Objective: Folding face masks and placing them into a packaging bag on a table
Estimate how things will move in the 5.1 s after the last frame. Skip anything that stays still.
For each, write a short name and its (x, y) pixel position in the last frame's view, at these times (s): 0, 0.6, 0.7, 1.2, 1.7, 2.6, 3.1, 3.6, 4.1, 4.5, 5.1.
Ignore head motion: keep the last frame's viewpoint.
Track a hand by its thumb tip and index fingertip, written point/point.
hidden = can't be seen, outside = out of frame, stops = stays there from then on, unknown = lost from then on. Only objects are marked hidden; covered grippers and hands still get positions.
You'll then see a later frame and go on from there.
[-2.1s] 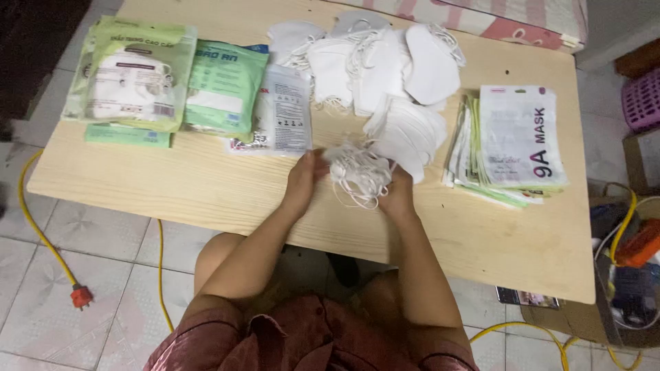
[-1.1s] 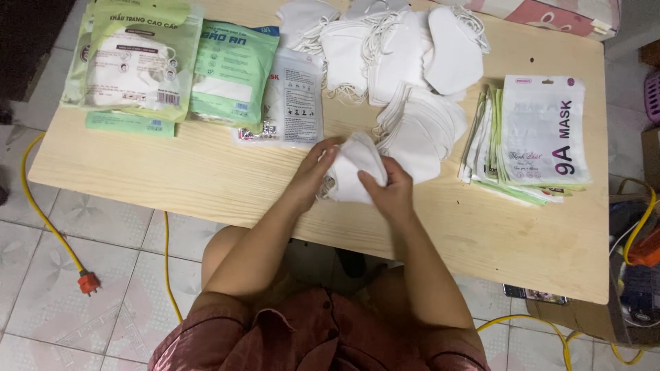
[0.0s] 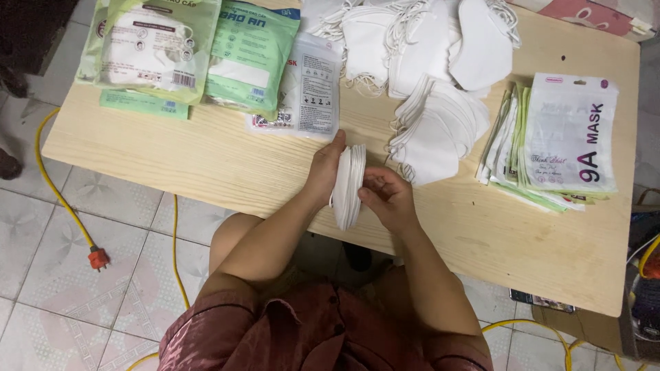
right hand: (358, 192)/(362, 173) (361, 188)/(364, 165) (365, 184)/(368, 159) (366, 182)/(366, 164) (365, 180)/(363, 165) (371, 178)/(374, 152) (367, 178)/(369, 155) (369, 179)/(368, 160) (366, 178)/(367, 162) (361, 181)/(364, 161) (354, 190)/(361, 160)

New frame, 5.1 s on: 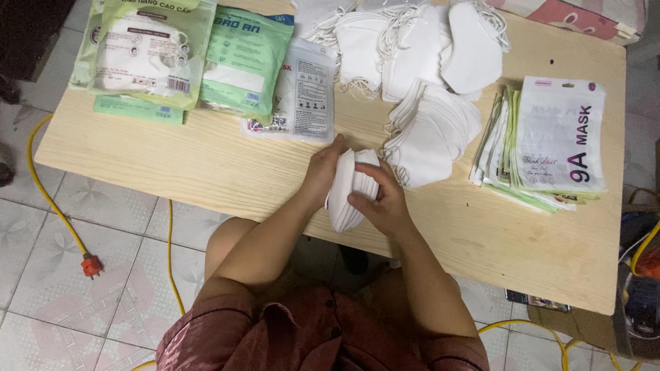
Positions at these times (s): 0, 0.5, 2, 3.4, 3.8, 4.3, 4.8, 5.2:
stack of white folded masks: (350, 189) (361, 187) (345, 120) (346, 122) (344, 120) (381, 202) (472, 199) (470, 209)
white 9A MASK bag: (562, 134) (562, 134) (577, 133) (566, 151) (467, 194) (351, 227) (351, 207) (337, 196)
left hand: (342, 136)/(350, 151) (354, 142)/(347, 131) (348, 147)/(339, 122) (349, 145)/(343, 124) (347, 145)/(338, 122) (384, 225)/(355, 175) (407, 272)/(401, 214) (368, 222)/(370, 206)
right hand: (350, 194)/(357, 164) (375, 182)/(385, 155) (528, 192)/(537, 178) (520, 196)/(523, 187) (413, 190)/(414, 163) (430, 210)/(398, 183) (469, 205)/(465, 197) (467, 212)/(474, 192)

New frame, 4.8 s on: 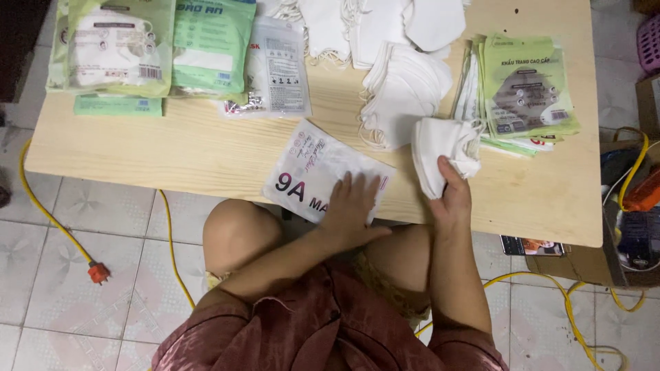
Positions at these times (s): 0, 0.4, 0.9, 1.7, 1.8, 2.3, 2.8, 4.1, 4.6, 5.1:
stack of white folded masks: (443, 153) (442, 162) (374, 183) (344, 181) hidden hidden hidden hidden hidden hidden
white 9A MASK bag: (328, 177) (315, 170) (308, 170) (318, 173) (326, 178) (350, 199) (237, 185) (114, 144) (104, 141) (112, 149)
left hand: (390, 232)/(377, 176) (349, 191)/(350, 176) (343, 179)/(344, 170) (371, 206)/(374, 183) (384, 223)/(380, 214) (304, 191)/(271, 146) (182, 209)/(185, 205) (103, 159)/(73, 193) (133, 163)/(51, 154) (133, 111)/(57, 79)
right hand: (441, 158)/(437, 152) (439, 165)/(444, 145) (377, 194)/(379, 173) (354, 200)/(353, 187) (357, 201)/(356, 187) (367, 188)/(362, 172) (339, 170)/(330, 158) (307, 179)/(304, 174) (265, 147)/(271, 130) (246, 119)/(257, 105)

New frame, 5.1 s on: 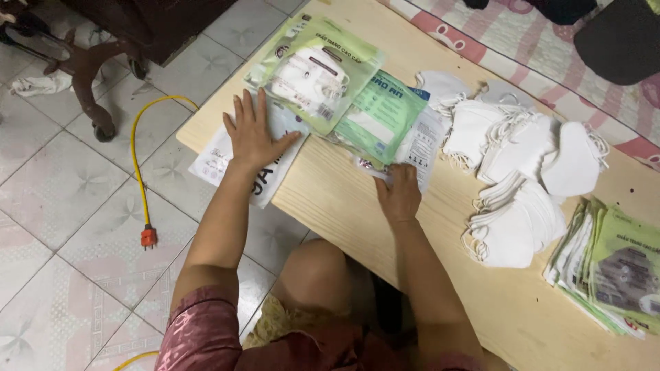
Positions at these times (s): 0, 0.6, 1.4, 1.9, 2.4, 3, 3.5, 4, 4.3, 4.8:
small bunch of white masks: hidden hidden hidden hidden hidden hidden (491, 248) (456, 250) (458, 251) (451, 245)
clear mask packet with printed instructions: (416, 147) (419, 134) (413, 136) stops
left hand: (301, 135)/(263, 89) (304, 123)/(272, 81) (313, 108)/(312, 121) (365, 123)/(362, 139) (463, 212)/(460, 216) (451, 216)/(451, 217) (470, 222)/(475, 202) (451, 223)/(461, 223) (456, 225)/(464, 228) (447, 218)/(453, 223)
right hand: (374, 177)/(389, 169) (379, 160)/(388, 151) (398, 204)/(403, 206) (396, 219)/(400, 215) (507, 244)/(527, 237) (510, 239)/(521, 235) (503, 242)/(514, 239) (517, 236)/(533, 233) (505, 235)/(529, 228) (530, 238)/(535, 235)

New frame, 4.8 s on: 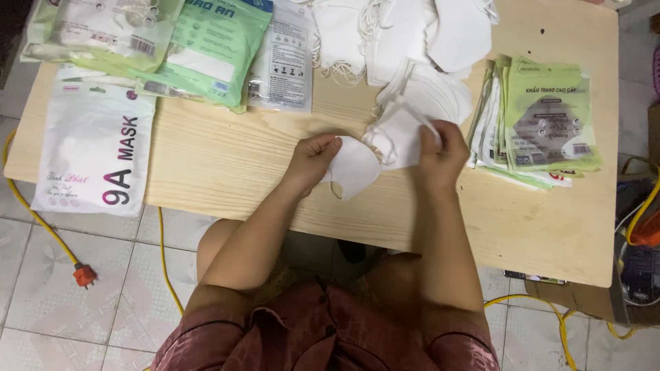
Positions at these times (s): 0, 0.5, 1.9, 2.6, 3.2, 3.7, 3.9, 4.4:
small bunch of white masks: (352, 167) (361, 175) (355, 172) (360, 177) (358, 175) (353, 175) (361, 169) (360, 176)
left hand: (338, 141)/(346, 143) (344, 143)/(353, 147) (346, 147)/(351, 148) (346, 148)/(355, 149) (347, 148)/(354, 148) (343, 144)/(350, 147) (343, 143)/(350, 144) (349, 150)/(356, 150)
right hand: (424, 128)/(428, 124) (372, 158)/(375, 156) (398, 136)/(408, 125) (369, 158)/(372, 157) (404, 127)/(424, 112) (424, 130)/(425, 130) (421, 138)/(419, 134) (367, 158)/(377, 145)

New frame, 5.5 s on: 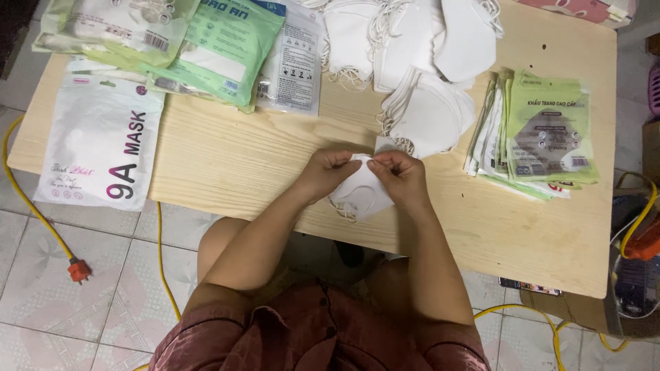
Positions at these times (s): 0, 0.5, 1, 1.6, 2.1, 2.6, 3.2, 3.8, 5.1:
small bunch of white masks: (362, 189) (366, 190) (370, 185) (366, 181) (365, 180) (362, 178) (365, 176) (364, 176) (359, 170)
left hand: (362, 164)/(366, 160) (359, 166)/(364, 160) (360, 160)/(367, 159) (356, 155)/(361, 152) (355, 155)/(360, 151) (354, 152)/(357, 152) (352, 146)/(357, 146) (357, 149)/(359, 149) (345, 140)/(351, 139)
right hand: (369, 163)/(373, 158) (406, 155)/(411, 148) (379, 163)/(386, 154) (432, 130)/(451, 114) (435, 137)/(446, 129) (462, 133)/(465, 133) (399, 161)/(401, 157) (427, 136)/(446, 123) (383, 170)/(392, 161)

